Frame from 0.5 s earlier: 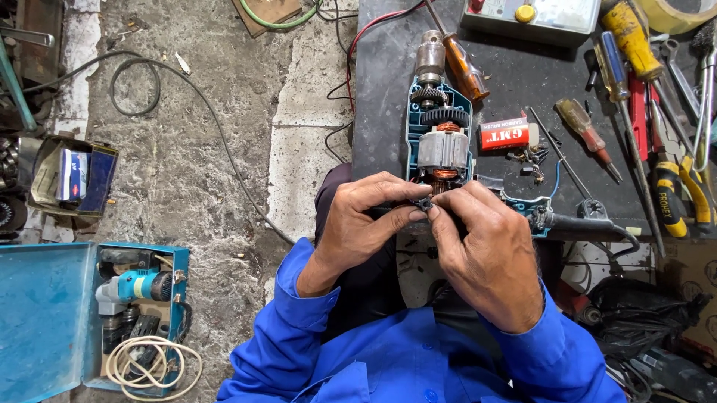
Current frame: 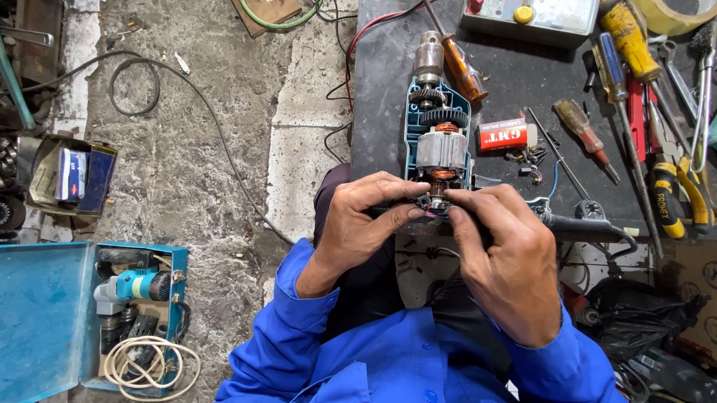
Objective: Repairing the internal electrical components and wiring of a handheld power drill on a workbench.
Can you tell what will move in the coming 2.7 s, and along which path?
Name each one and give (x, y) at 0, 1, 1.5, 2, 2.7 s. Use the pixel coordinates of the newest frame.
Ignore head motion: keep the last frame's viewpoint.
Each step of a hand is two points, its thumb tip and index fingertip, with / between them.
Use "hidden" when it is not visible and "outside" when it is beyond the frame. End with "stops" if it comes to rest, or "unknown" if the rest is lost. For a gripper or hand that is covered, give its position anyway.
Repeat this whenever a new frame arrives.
right hand: (454, 208)/(446, 194) (428, 211)/(428, 205) (437, 210)/(430, 214) (436, 208)/(433, 213) (443, 222)/(441, 208)

